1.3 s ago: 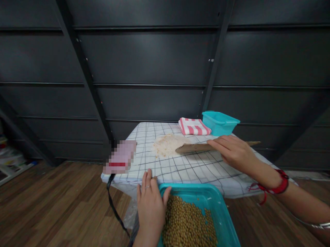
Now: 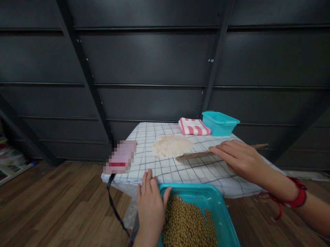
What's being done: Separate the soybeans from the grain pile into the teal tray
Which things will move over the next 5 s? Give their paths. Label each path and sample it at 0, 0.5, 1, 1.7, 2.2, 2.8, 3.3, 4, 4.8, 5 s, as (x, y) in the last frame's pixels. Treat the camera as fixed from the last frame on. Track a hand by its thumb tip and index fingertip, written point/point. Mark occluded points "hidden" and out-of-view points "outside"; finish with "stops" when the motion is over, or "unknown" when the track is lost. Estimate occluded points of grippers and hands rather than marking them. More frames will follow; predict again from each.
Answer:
brown cardboard piece: (217, 152) (223, 163) (227, 178) (234, 162) (208, 147) (179, 141) (181, 139) (192, 143) (194, 150) (198, 145)
right hand: (226, 151)/(210, 151) (237, 165)/(218, 163) (242, 179)/(228, 181) (250, 161)/(231, 160) (214, 145)/(201, 144) (177, 141)/(173, 142) (186, 136)/(180, 137) (206, 135)/(196, 137) (212, 144)/(198, 147) (220, 140)/(205, 141)

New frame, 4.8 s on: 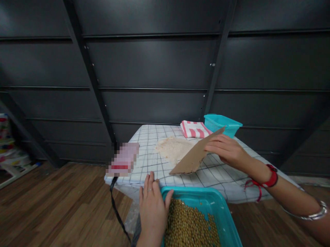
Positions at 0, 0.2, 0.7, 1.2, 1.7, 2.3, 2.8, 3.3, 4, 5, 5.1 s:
brown cardboard piece: (197, 154) (200, 149) (211, 153) (212, 159) (216, 164) (219, 162) (224, 169) (228, 176) (228, 180) (226, 175) (225, 171)
right hand: (215, 147)/(201, 150) (222, 144)/(208, 145) (226, 149)/(212, 151) (231, 155)/(216, 156) (239, 161)/(223, 163) (241, 158)/(225, 161) (252, 168)/(234, 168) (259, 171)/(239, 174) (257, 181)/(241, 184) (253, 173)/(236, 175) (250, 172)/(234, 173)

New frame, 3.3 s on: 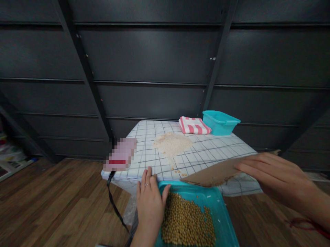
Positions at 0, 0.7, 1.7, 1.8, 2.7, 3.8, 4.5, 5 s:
brown cardboard piece: (226, 171) (225, 175) (224, 170) (223, 166) (220, 166) (219, 170) (219, 169) (213, 162)
right hand: (257, 166)/(237, 168) (255, 175)/(238, 178) (251, 168)/(234, 169) (248, 167)/(232, 167) (247, 164)/(227, 167) (243, 171)/(224, 172) (243, 168)/(226, 169) (234, 162)/(216, 162)

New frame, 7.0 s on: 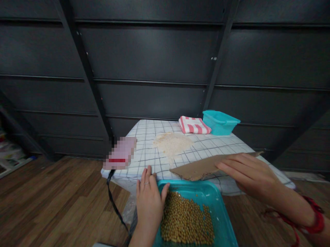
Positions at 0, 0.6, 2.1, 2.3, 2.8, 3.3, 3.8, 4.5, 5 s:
brown cardboard piece: (211, 165) (205, 168) (191, 122) (192, 123) (188, 117) (163, 122) (167, 124) (189, 114) (197, 126)
right hand: (234, 167)/(218, 168) (222, 172)/(210, 171) (189, 121)/(182, 118) (188, 122)/(181, 120) (187, 115)/(179, 114) (160, 120)/(158, 114) (171, 114)/(165, 116) (194, 112)/(184, 110) (203, 124)/(190, 122)

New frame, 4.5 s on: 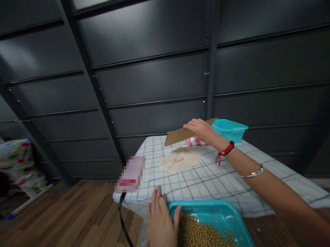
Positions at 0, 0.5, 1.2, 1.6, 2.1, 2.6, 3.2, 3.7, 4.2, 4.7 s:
brown cardboard piece: (188, 132) (197, 143) (196, 150) (193, 149) (197, 154) (196, 157) (200, 162) (203, 165) (204, 166) (216, 158)
right hand: (193, 130)/(183, 129) (203, 140)/(191, 139) (205, 145)/(190, 145) (198, 147)/(186, 146) (204, 152)/(190, 153) (202, 155)/(189, 154) (203, 161)/(194, 160) (210, 163)/(198, 163) (211, 164)/(198, 165) (223, 157)/(208, 157)

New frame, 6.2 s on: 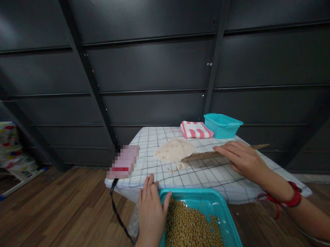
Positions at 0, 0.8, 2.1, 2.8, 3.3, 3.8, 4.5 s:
brown cardboard piece: (219, 154) (220, 163) (211, 163) (198, 164) (208, 163) (210, 165) (212, 167)
right hand: (229, 153)/(212, 149) (240, 161)/(217, 159) (217, 163)/(202, 161) (203, 165)/(191, 162) (216, 163)/(199, 161) (220, 164)/(204, 164) (227, 164)/(208, 165)

